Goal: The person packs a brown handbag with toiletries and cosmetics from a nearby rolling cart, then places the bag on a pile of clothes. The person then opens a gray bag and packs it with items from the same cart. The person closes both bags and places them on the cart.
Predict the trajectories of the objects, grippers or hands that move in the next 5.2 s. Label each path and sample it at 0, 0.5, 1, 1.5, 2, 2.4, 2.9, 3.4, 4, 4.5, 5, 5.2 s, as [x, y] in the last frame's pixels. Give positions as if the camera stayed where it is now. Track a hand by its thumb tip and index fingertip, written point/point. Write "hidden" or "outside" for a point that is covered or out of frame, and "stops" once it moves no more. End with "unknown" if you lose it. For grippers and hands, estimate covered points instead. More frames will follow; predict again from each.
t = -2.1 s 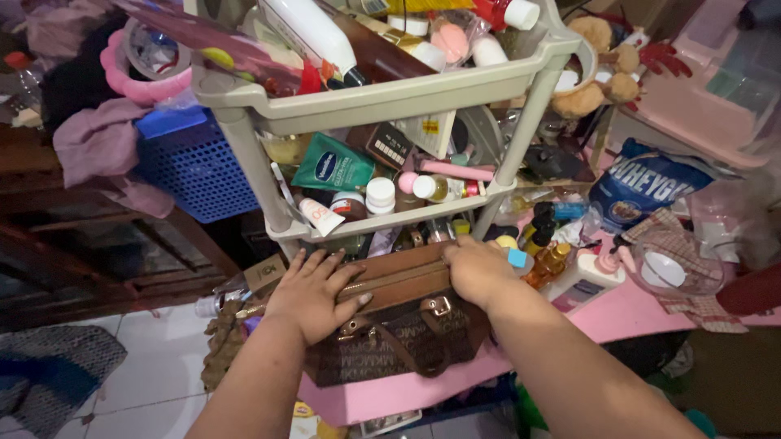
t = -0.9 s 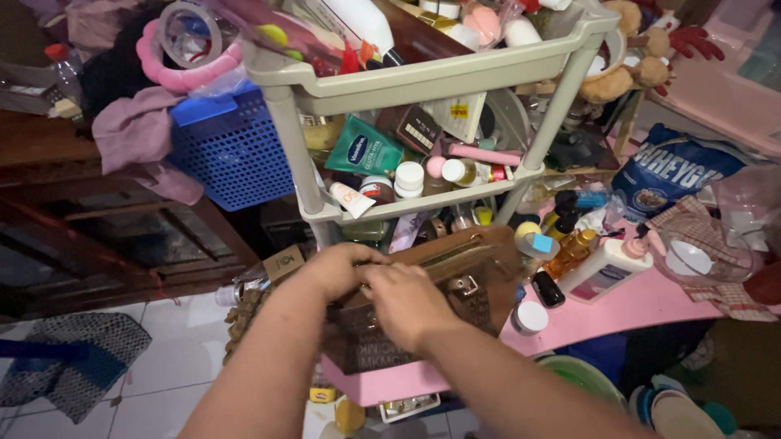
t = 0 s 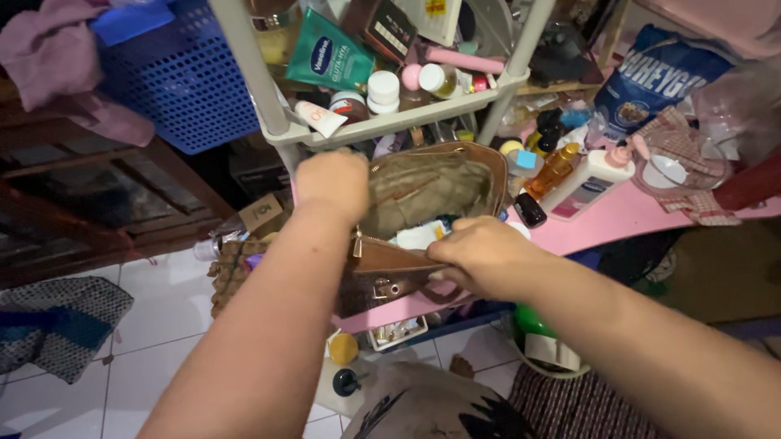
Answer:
brown handbag: [415, 232] [412, 235] [411, 232] [421, 245] [431, 225] [423, 228] [443, 234] [451, 244] [444, 253] [446, 248] [448, 241] [454, 231]
clear bottle with light blue cap: [522, 166] [522, 166] [522, 166] [522, 166] [522, 166] [522, 166] [523, 171] [584, 117] [482, 215] [457, 210] hidden hidden
left hand: [356, 178]/[359, 172] [367, 247]/[378, 203] [377, 258]/[381, 182] [384, 245]/[410, 218] [379, 232]/[402, 196] [364, 220]/[382, 184] [407, 243]/[410, 231] [415, 244]/[417, 228] [403, 235]/[410, 210] [407, 230]/[412, 212] [407, 225]/[411, 218] [398, 221]/[414, 207]
right hand: [443, 279]/[438, 259] [458, 247]/[463, 166] [453, 258]/[461, 164] [446, 265]/[455, 166] [424, 274]/[417, 249] [423, 320]/[418, 298] [527, 183]/[523, 151] [596, 146]/[579, 88] [508, 218]/[468, 202] [485, 216]/[459, 186] [441, 230]/[440, 226] [392, 253]/[388, 247]

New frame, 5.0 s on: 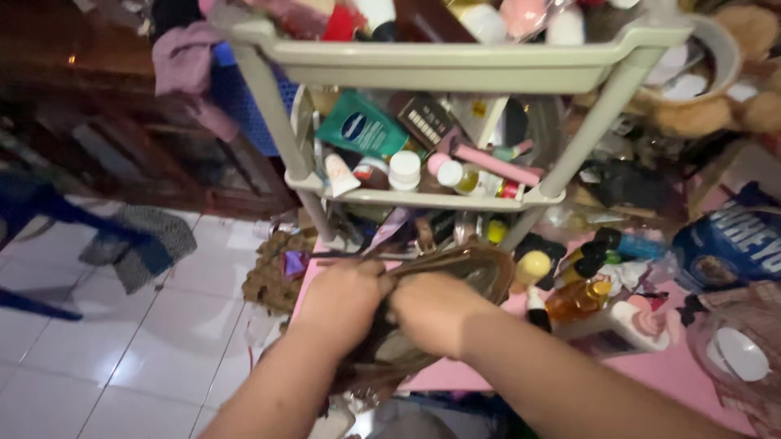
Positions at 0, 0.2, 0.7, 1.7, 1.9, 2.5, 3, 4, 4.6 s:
brown handbag: [409, 327] [418, 319] [389, 314] [377, 327] [392, 326] [364, 322] [368, 319] [371, 315] [373, 313]
small yellowish bottle with white cap: [458, 176] [458, 176] [458, 176] [458, 176] [458, 176] [413, 253] [353, 312] [331, 315] [331, 315]
white plastic jar: [405, 169] [405, 169] [405, 169] [405, 169] [405, 169] [405, 169] [405, 169] [396, 169] [392, 159]
left hand: [373, 296]/[383, 290] [367, 289]/[391, 280] [328, 310]/[363, 274] [316, 305]/[337, 288] [313, 317]/[339, 294] [313, 323]/[329, 301] [318, 315]/[309, 311] [323, 307]/[324, 282] [335, 294]/[336, 264]
right hand: [407, 313]/[411, 307] [363, 314]/[363, 305] [350, 313]/[346, 299] [381, 308]/[377, 297] [450, 201]/[450, 192] [403, 269]/[411, 233] [351, 311]/[357, 310] [386, 190]/[413, 159] [390, 182]/[405, 141]

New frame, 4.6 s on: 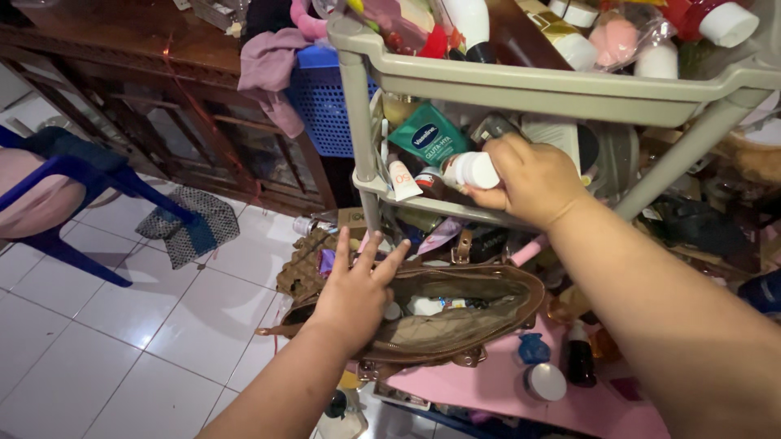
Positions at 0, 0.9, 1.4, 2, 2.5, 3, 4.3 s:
white plastic jar: [473, 169] [407, 307] [411, 302] [411, 302] [411, 302] [411, 302] hidden
green Vaseline tube: [431, 138] [431, 138] [431, 138] [431, 138] [428, 138] [489, 237] [446, 305]
white box with yellow sticker: [552, 137] [552, 137] [552, 137] [552, 137] [552, 137] [552, 137] [570, 160]
left hand: [394, 293]/[397, 264] [377, 298]/[378, 286] [373, 300]/[379, 292] [371, 302]/[378, 294] [371, 302]/[390, 295] [381, 307]/[398, 268] [396, 342]/[403, 267]
right hand: [465, 192]/[487, 154] [420, 320]/[412, 299] [562, 266]/[544, 247] [536, 264]/[525, 243] [441, 179]/[460, 141] [508, 253]/[502, 232] [570, 194]/[586, 169]

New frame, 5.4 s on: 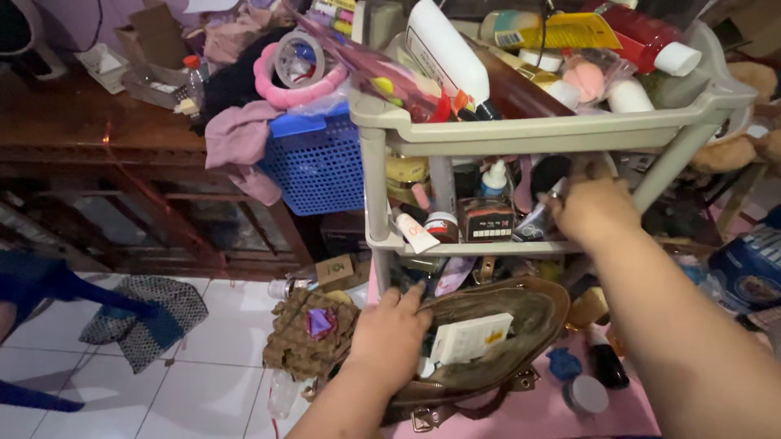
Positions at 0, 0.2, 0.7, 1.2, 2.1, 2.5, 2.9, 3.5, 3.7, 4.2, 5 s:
brown handbag: [464, 354] [464, 353] [452, 352] [445, 360] [451, 356] [448, 352] [451, 358] [449, 355] [448, 355] [455, 353] [442, 358]
dark gray tube with white cap: [539, 213] [544, 206] [478, 333] [494, 332] [520, 331] stops
dark red jar with white lid: [441, 227] [441, 227] [441, 227] [441, 227] [441, 231] [443, 336] [440, 357] [440, 357] [440, 357] hidden hidden
translucent white bottle with pink label: [442, 185] [442, 185] [442, 185] [442, 185] [442, 185] [442, 185] [442, 185] [456, 202] [476, 241] [424, 324] [435, 341]
left hand: [411, 338]/[421, 316] [407, 332]/[424, 318] [405, 322]/[420, 302] [396, 332]/[417, 313] [397, 329]/[417, 316] [403, 384]/[424, 301] [402, 391]/[426, 310] [406, 378]/[424, 305] [408, 366]/[423, 302] [420, 358]/[422, 296] [419, 334]/[401, 318]
right hand: [546, 200]/[572, 173] [539, 206]/[562, 182] [492, 338]/[485, 324] [461, 271]/[464, 265] [443, 248]/[451, 217] [451, 354]/[460, 327] [454, 248]/[459, 247] [456, 199]/[465, 191] [481, 272]/[477, 240] [431, 349]/[431, 316] [415, 239]/[409, 210]

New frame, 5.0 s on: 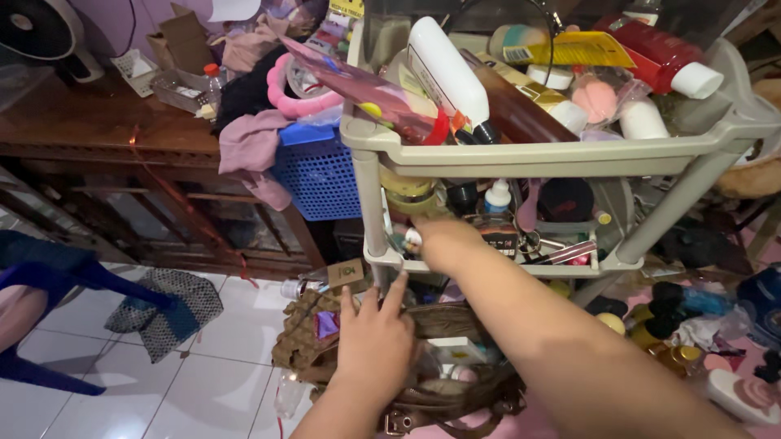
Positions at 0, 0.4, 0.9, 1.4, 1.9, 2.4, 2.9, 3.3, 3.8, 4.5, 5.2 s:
brown handbag: [439, 372] [454, 369] [454, 365] [436, 364] [448, 370] [470, 363] [497, 351] [497, 351] [497, 351] [497, 351] [471, 375]
small white tube with orange print: [414, 238] [472, 244] [469, 362] [469, 362] [469, 362] [469, 362] hidden hidden hidden hidden hidden
small blue and white packet: hidden hidden [423, 247] [412, 244] [422, 208] [447, 281] [474, 362] [474, 362] [474, 362] [474, 362] hidden
blue bottle with white nozzle cap: [497, 198] [497, 198] [497, 198] [497, 198] [497, 198] [497, 198] [497, 198] [497, 192] [494, 200] [504, 341] [513, 335]
pink lip gloss tube: [456, 235] [456, 235] [456, 235] [456, 235] [456, 235] [456, 235] [456, 235] [456, 235] [456, 228] [457, 216] hidden
left hand: [414, 347]/[397, 329] [414, 342]/[410, 332] [418, 298]/[420, 277] [392, 309]/[391, 285] [400, 310]/[399, 290] [439, 305]/[440, 288] [464, 279]/[463, 257] [452, 271]/[451, 244] [450, 251]/[445, 235] [444, 247]/[431, 242] [464, 332]/[468, 324]
right hand: [417, 249]/[412, 219] [475, 270]/[471, 255] [437, 247]/[441, 229] [414, 260]/[413, 234] [423, 227]/[422, 198] [492, 362]/[476, 351] [468, 249]/[504, 214] [491, 197]/[503, 171] [512, 186]/[515, 171] [510, 327]/[506, 314] [594, 320]/[598, 321]

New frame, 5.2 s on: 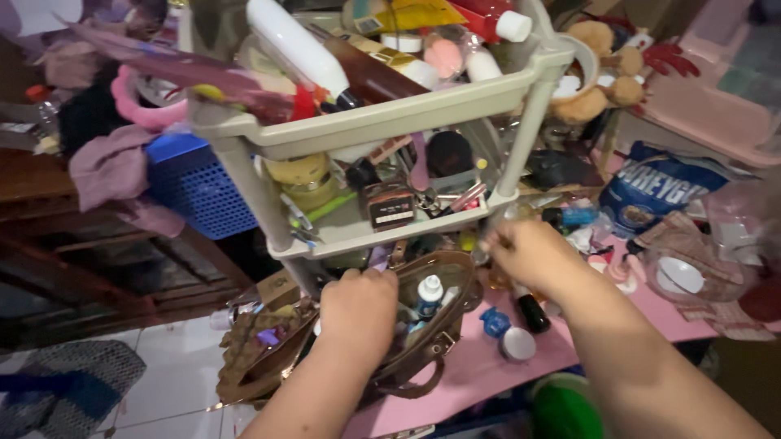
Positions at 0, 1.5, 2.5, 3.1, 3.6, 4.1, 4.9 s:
small round blue bottle: [494, 322] hidden [392, 328] [383, 317] [383, 317] [383, 317] hidden
round cream jar with white lid: [517, 344] hidden [415, 321] [414, 309] stops
dark spray bottle with white top: [530, 310] [530, 310] [530, 310] [529, 300] [528, 291] [544, 235] [442, 269]
bottle with pale yellow cap: hidden hidden hidden [531, 244] hidden hidden [401, 288]
left hand: [378, 300]/[381, 292] [522, 263]/[514, 250] [393, 320]/[390, 304] [521, 278]/[520, 278] [511, 265]/[511, 260] [541, 233]/[533, 213] [390, 283]/[390, 268]
right hand: [486, 255]/[491, 255] [565, 292]/[568, 284] [441, 276]/[441, 259] [506, 302]/[509, 282] [530, 310]/[534, 272] [559, 260]/[547, 223] [447, 282]/[441, 248]

